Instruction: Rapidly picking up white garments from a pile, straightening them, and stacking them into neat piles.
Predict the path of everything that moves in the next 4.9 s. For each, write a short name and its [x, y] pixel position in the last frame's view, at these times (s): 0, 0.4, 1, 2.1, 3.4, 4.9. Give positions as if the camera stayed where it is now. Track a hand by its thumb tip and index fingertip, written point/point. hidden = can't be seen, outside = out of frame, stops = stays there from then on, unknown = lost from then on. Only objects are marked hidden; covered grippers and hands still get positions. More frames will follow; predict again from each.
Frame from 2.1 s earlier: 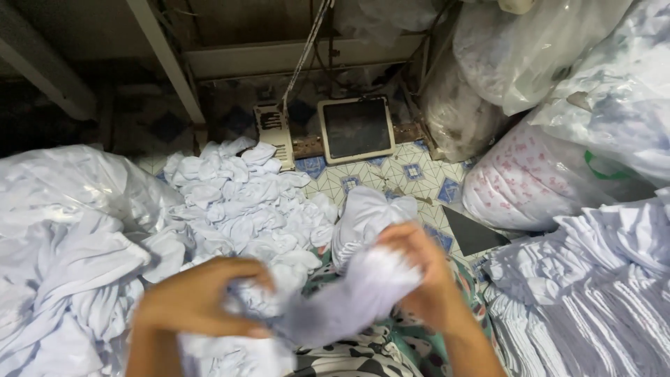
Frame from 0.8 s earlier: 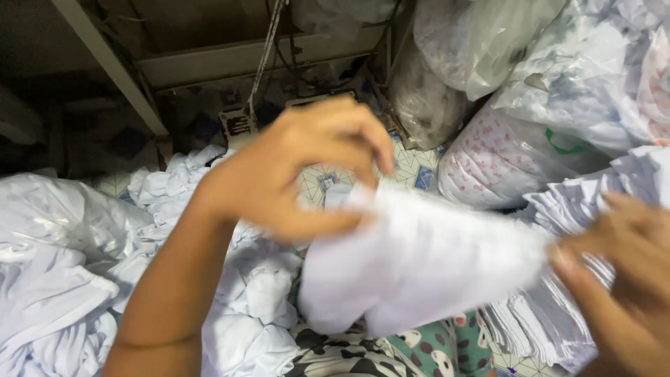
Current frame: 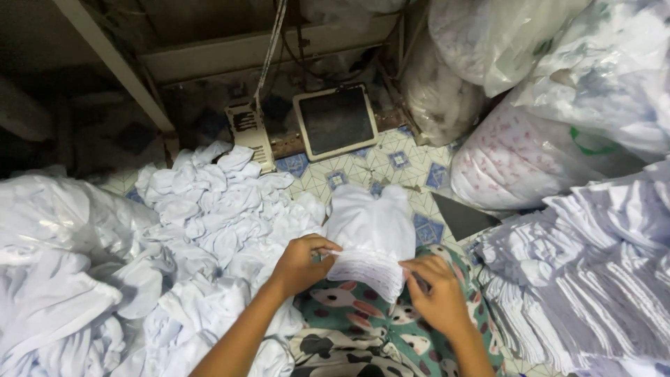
small white pants: hidden hidden [333, 323] [527, 331] [400, 239] [400, 239]
small white pants: hidden hidden hidden hidden [322, 302] [323, 329]
left hand: [331, 259]/[337, 251] [295, 269]/[279, 267] [316, 311]/[327, 298] [366, 315]/[370, 270] [312, 275]/[311, 253] [293, 332]/[291, 324]
right hand: [408, 278]/[403, 266] [410, 275]/[406, 262] [358, 312]/[365, 301] outside [352, 300]/[361, 260] [356, 311]/[338, 298]

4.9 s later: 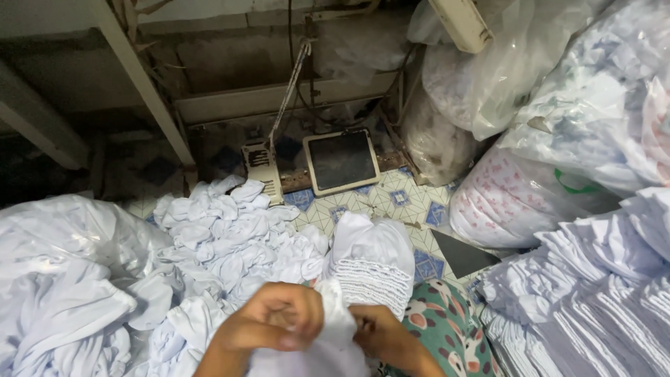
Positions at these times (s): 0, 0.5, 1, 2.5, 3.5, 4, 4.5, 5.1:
small white pants: [322, 346] [367, 323] [389, 300] [364, 236] stops
small white pants: hidden hidden hidden hidden [279, 275] [261, 327] [334, 345] [393, 314]
left hand: [295, 343]/[293, 335] [359, 314]/[365, 251] [308, 280]/[321, 276] [274, 299]/[252, 270] [278, 313]/[281, 264] [274, 325]/[279, 270] [296, 318]/[288, 310] [367, 268]/[339, 269]
right hand: [356, 340]/[338, 326] [387, 307]/[394, 258] [460, 326]/[465, 315] [421, 298]/[416, 296] [315, 321]/[318, 271] [289, 375]/[297, 293] [447, 308]/[450, 337] [490, 313]/[487, 307]

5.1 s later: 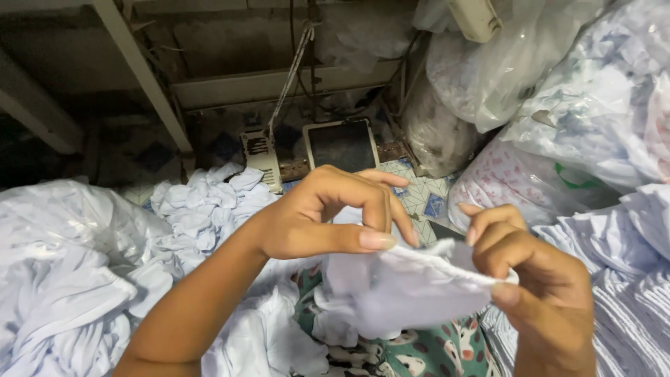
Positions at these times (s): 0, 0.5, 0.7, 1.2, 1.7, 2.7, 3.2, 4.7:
small white pants: [414, 288] [459, 183] [455, 145] [366, 219] [364, 210] [364, 210] [364, 210] hidden
small white pants: [340, 323] [340, 323] [340, 323] [340, 323] [372, 278] [342, 268] [423, 321] [369, 230]
left hand: [378, 246]/[348, 247] [395, 128]/[399, 112] [378, 117]/[382, 112] [332, 247]/[341, 243] [310, 299]/[309, 303] [306, 242]/[320, 229] [307, 284]/[303, 283] [379, 253]/[377, 250]
right hand: [496, 295]/[492, 289] [554, 126]/[566, 124] [512, 143]/[512, 130] [409, 275]/[410, 262] [424, 301]/[414, 283] [433, 266]/[397, 252] [621, 341]/[550, 352] [398, 336]/[399, 325]

